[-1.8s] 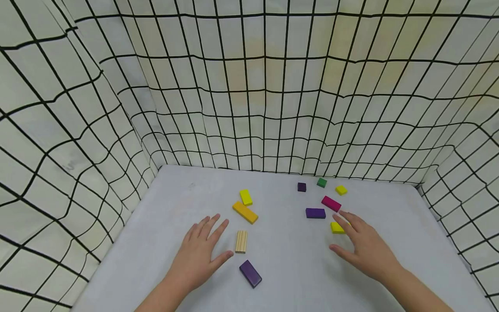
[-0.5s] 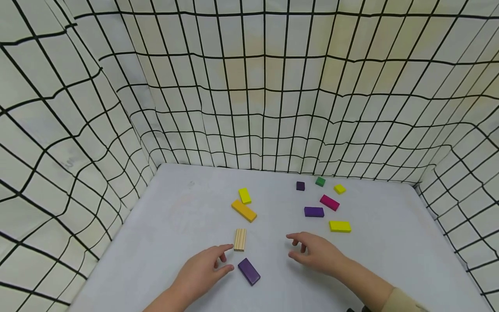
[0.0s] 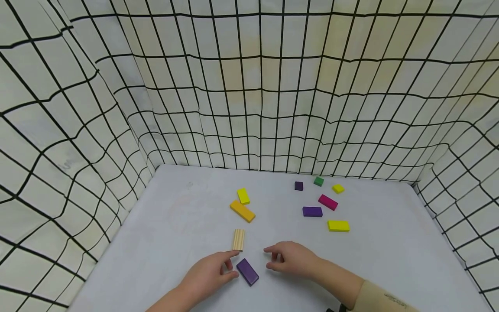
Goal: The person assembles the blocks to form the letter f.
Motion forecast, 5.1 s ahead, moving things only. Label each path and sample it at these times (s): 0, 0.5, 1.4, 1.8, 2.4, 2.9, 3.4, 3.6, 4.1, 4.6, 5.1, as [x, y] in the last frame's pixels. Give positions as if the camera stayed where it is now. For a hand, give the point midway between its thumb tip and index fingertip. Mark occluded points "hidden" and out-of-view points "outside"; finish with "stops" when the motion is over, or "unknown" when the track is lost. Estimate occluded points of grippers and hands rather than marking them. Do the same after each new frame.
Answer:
flat dark purple rectangular block: [247, 272] [247, 272] [248, 272] [249, 270] [262, 267] [275, 268] [282, 272] stops
left hand: [231, 263] [235, 265] [237, 267] [238, 264] [250, 265] [264, 267] [271, 270] [270, 270] [272, 272] stops
right hand: [255, 259] [243, 266] [241, 268] [243, 263] [254, 261] [268, 262] [275, 265] stops

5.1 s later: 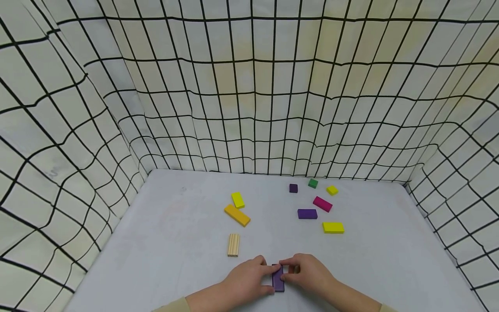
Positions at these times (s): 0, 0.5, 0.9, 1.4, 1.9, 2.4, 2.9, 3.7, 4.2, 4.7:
flat yellow rectangular block: [334, 228] [334, 228] [334, 228] [334, 228] [334, 228] [333, 228] [334, 229] [333, 231] [321, 232] [293, 241]
right hand: [269, 271] [276, 262] [291, 246] [315, 227] [320, 223] [318, 227] [319, 227] [318, 226] [308, 226] [282, 234]

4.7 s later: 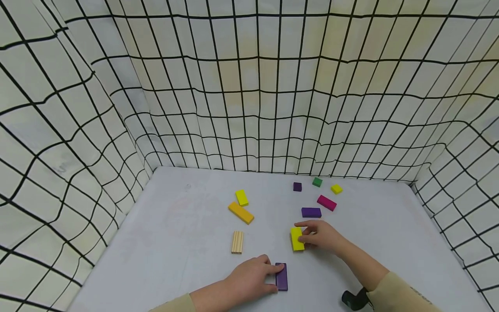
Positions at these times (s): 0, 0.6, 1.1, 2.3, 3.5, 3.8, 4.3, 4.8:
flat yellow rectangular block: [297, 239] [281, 246] [280, 249] stops
right hand: [286, 232] [270, 239] [269, 244] [270, 245] [270, 240] [270, 233] [255, 215] [239, 213]

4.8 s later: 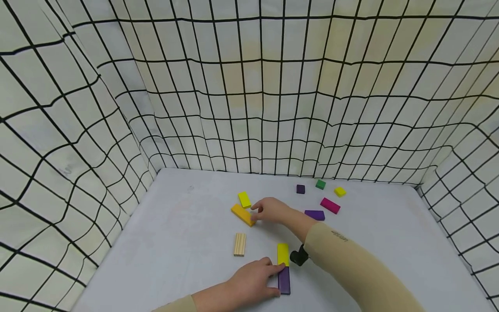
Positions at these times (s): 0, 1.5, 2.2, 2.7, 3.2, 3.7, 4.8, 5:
long orange block: [243, 215] [255, 217] [285, 224] [287, 225] [287, 226] [287, 228] [283, 225] [282, 226]
right hand: [241, 214] [252, 218] [276, 226] [276, 225] [272, 221] [270, 223] [272, 216] [272, 217]

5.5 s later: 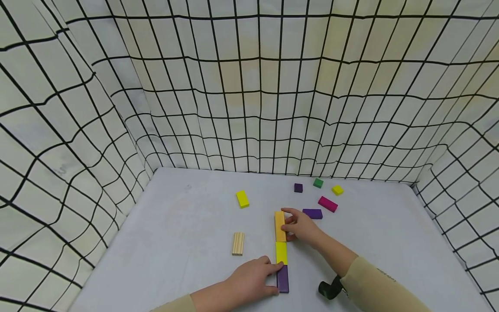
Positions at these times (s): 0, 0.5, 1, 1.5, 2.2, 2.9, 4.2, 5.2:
right hand: [270, 217] [271, 219] [272, 221] [271, 221] [271, 221] [271, 221] [304, 209] [302, 215]

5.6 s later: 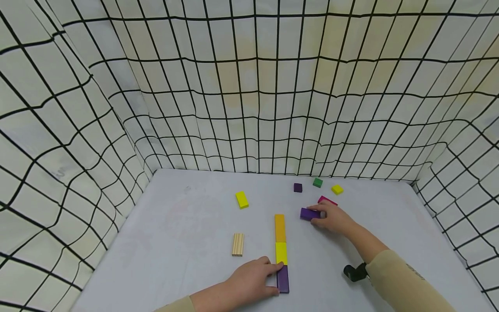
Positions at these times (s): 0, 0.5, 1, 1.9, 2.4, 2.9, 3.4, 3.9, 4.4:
thick purple rectangular block: [310, 215] [304, 218] [296, 221] stops
left hand: [273, 279] [273, 278] [273, 278] [273, 279] [273, 279] [273, 278] [273, 278] [265, 268] [244, 249]
right hand: [299, 215] [293, 219] [285, 220] stops

